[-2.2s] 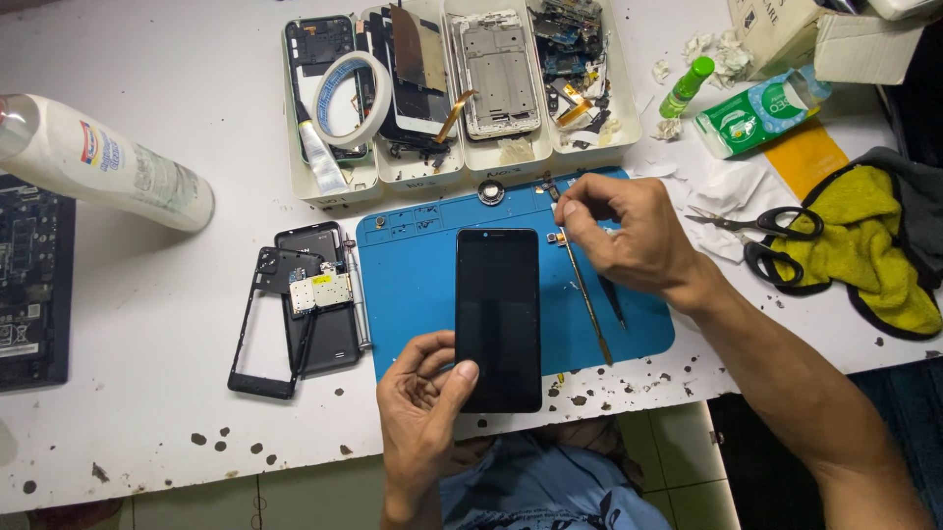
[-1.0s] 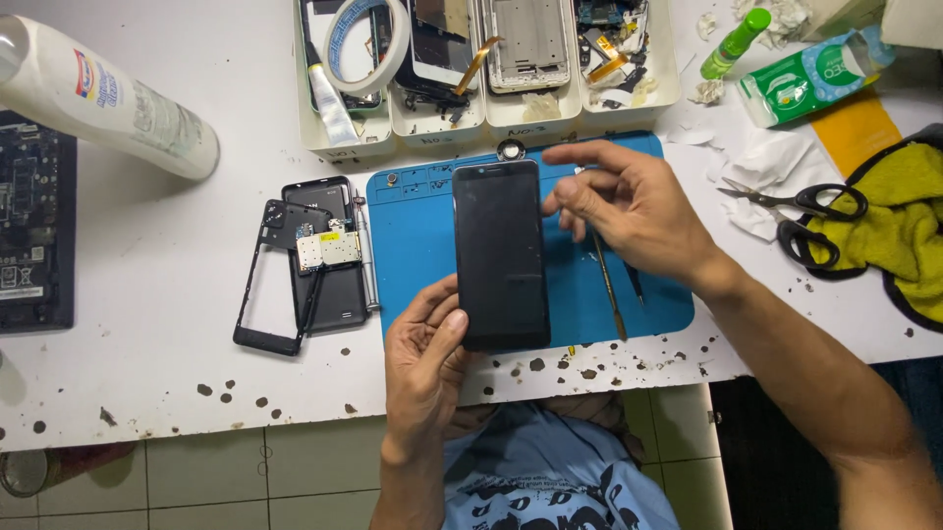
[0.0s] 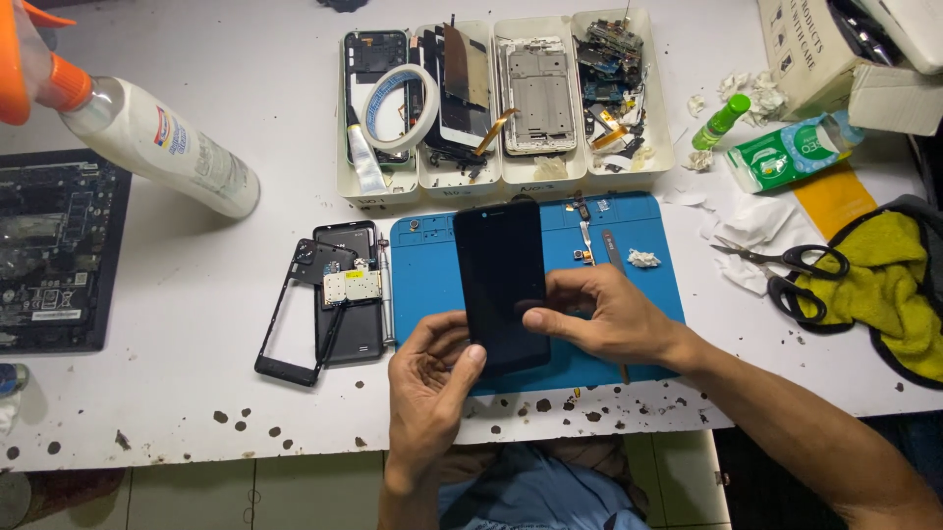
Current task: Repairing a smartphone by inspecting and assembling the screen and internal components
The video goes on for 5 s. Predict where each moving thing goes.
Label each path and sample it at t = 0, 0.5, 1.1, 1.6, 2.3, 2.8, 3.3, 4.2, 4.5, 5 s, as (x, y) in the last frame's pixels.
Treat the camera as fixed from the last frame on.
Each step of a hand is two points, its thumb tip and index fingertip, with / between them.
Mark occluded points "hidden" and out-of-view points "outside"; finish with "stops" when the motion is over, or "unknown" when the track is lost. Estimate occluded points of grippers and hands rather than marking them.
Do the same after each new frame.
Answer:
black smartphone: (502, 289) (501, 295) (499, 300) (505, 258) (506, 256) (508, 256) (474, 223) (475, 253) (476, 260) (483, 261)
left hand: (483, 348)/(478, 319) (418, 305)/(435, 296) (441, 242)/(454, 233) (462, 231)/(457, 182) (493, 266)/(495, 252) (494, 268)/(497, 255) (459, 232)/(464, 222) (437, 223)/(419, 194) (432, 226)/(421, 204) (450, 232)/(428, 200)
right hand: (527, 324)/(556, 329) (527, 319)/(567, 327) (530, 309)/(539, 325) (532, 288)/(528, 288) (526, 288)/(519, 270) (526, 284)/(518, 263) (533, 298)/(517, 255) (524, 297)/(516, 282) (521, 298)/(522, 300) (530, 290)/(520, 274)

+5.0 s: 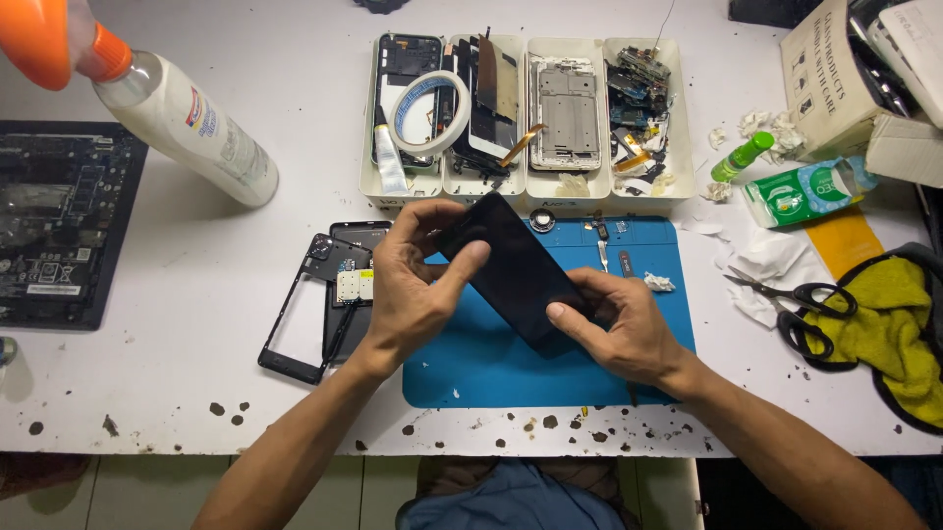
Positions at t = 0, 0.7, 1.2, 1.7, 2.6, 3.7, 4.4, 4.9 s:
black smartphone: (511, 274) (523, 319) (532, 277) (553, 311) (558, 313) (541, 313) (541, 325) (543, 335)
left hand: (484, 243)/(464, 209) (499, 255)/(493, 233) (507, 270)/(510, 243) (522, 294)/(532, 279) (528, 301)/(538, 287) (560, 328)/(579, 318) (561, 352)/(576, 353) (561, 359)/(566, 365)
right hand: (554, 307)/(544, 291) (546, 317)/(562, 348) (564, 286)/(565, 318) (601, 250)/(600, 223) (592, 273)/(595, 236) (578, 289)/(589, 232) (600, 292)/(586, 266) (610, 271)/(590, 284)

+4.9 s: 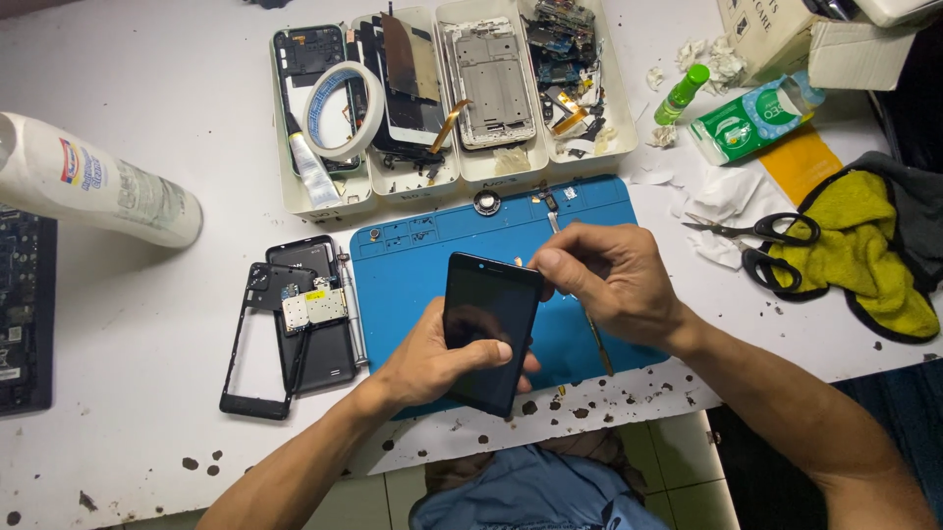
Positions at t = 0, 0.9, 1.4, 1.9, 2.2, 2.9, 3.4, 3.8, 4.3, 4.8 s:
black smartphone: (488, 333) (467, 313) (469, 302) (464, 291) (462, 295) (461, 304) stops
black tweezers: (607, 286) (607, 286) (607, 286) (630, 263) (627, 240) (634, 204) (614, 218) (616, 222) (616, 231) (627, 234)
left hand: (510, 355)/(517, 359) (485, 319)/(488, 300) (501, 330)/(454, 238) (494, 318)/(450, 212) (489, 326)/(466, 223) (498, 328)/(467, 230) stops
right hand: (546, 252)/(530, 268) (587, 301)/(618, 301) (603, 306)/(631, 298) (600, 313)/(629, 313) (613, 299)/(625, 290) (544, 259)/(548, 244) (537, 261)/(546, 245) (538, 265)/(548, 249) (538, 270)/(552, 255) (547, 260)/(547, 246)

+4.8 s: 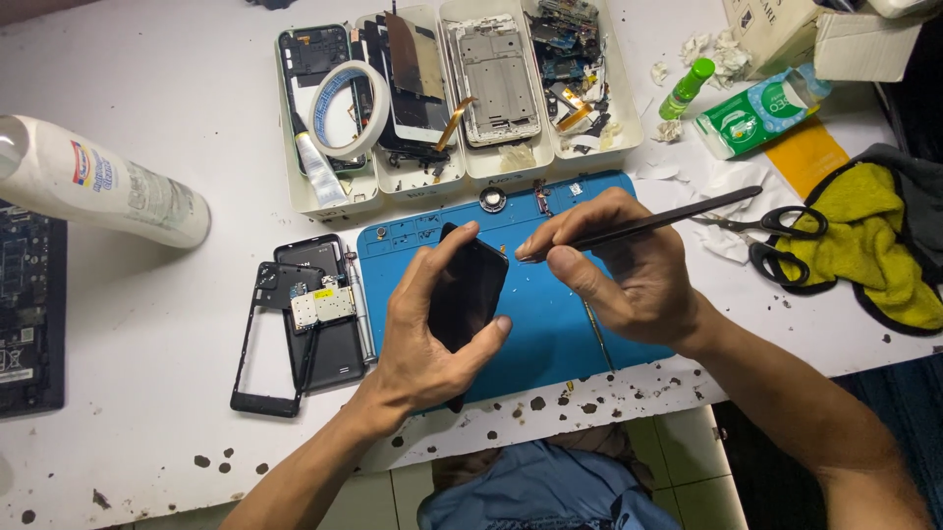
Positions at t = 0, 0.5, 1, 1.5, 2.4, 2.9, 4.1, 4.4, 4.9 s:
black tweezers: (641, 225) (628, 242) (623, 248) (623, 244) (621, 253) (626, 252) (610, 260) (610, 258) (660, 203)
left hand: (504, 321)/(474, 225) (505, 321)/(474, 224) (503, 322)/(476, 225) (503, 323)/(476, 227) (499, 328)/(486, 232) (502, 330)/(491, 235) (501, 326)/(479, 229) (504, 328)/(478, 233) (505, 322)/(463, 227)
right hand: (554, 256)/(554, 241) (539, 268)/(538, 249) (538, 268)/(535, 249) (537, 265)/(538, 249) (537, 273)/(533, 254) (538, 270)/(537, 254) (537, 269)/(535, 252) (538, 268)/(537, 257) (586, 237)/(583, 245)

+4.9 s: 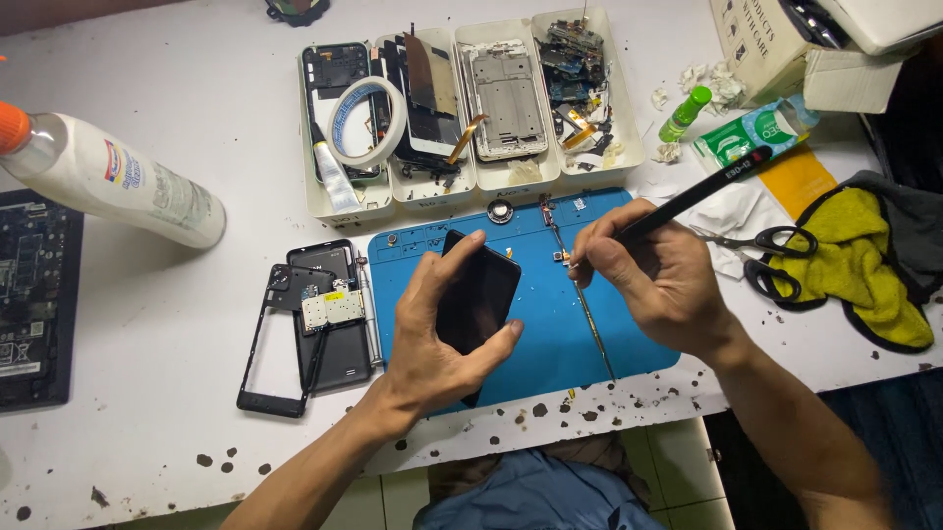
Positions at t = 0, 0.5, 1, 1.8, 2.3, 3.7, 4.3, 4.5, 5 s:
black smartphone: (474, 311) (480, 309) (482, 313) (484, 313) (482, 314) (469, 324) (458, 324) stops
black tweezers: (670, 209) (702, 265) (652, 275) (649, 266) (651, 276) (657, 237) (637, 288) (634, 290) (653, 335)
left hand: (515, 326)/(479, 234) (521, 325)/(482, 235) (522, 331)/(485, 237) (522, 332)/(486, 238) (522, 331)/(486, 237) (510, 326)/(484, 232) (491, 327)/(471, 231) (494, 327)/(472, 231) (505, 331)/(473, 233)
right hand: (595, 245)/(592, 253) (607, 292)/(598, 278) (562, 290)/(553, 272) (566, 283)/(558, 275) (566, 288)/(558, 277) (614, 301)/(606, 282) (655, 344)/(666, 314) (652, 340)/(674, 307) (497, 279)/(491, 258)

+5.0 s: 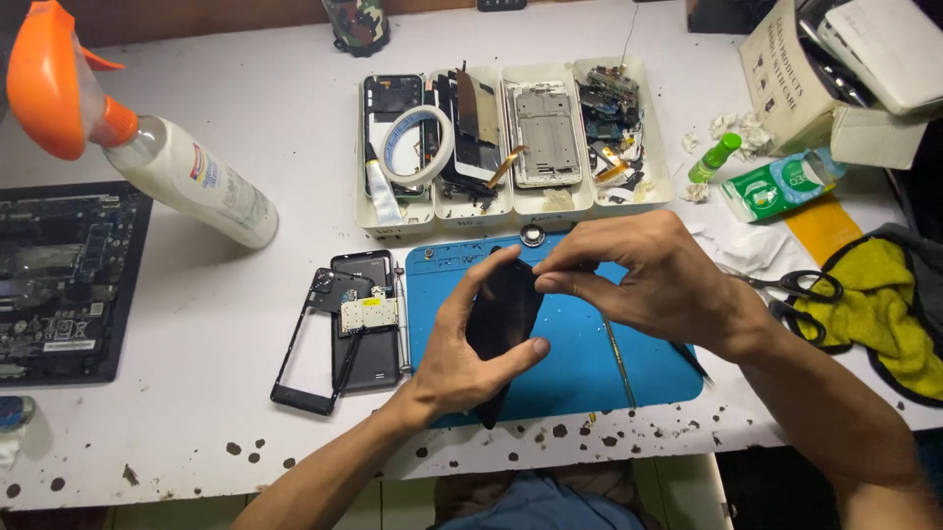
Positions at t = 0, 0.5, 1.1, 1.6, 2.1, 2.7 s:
black smartphone: (501, 330) (508, 316) (514, 346) (520, 285) (525, 269) (520, 279)
left hand: (541, 343)/(517, 250) (526, 304)/(485, 228) (476, 271)/(494, 268) (451, 244)/(469, 230) (488, 265)/(491, 246) (480, 260)/(488, 271)
right hand: (539, 292)/(535, 272) (547, 262)/(554, 286) (560, 257)/(565, 299) (549, 285)/(545, 294) (549, 264)/(543, 275) (544, 274)/(562, 292)

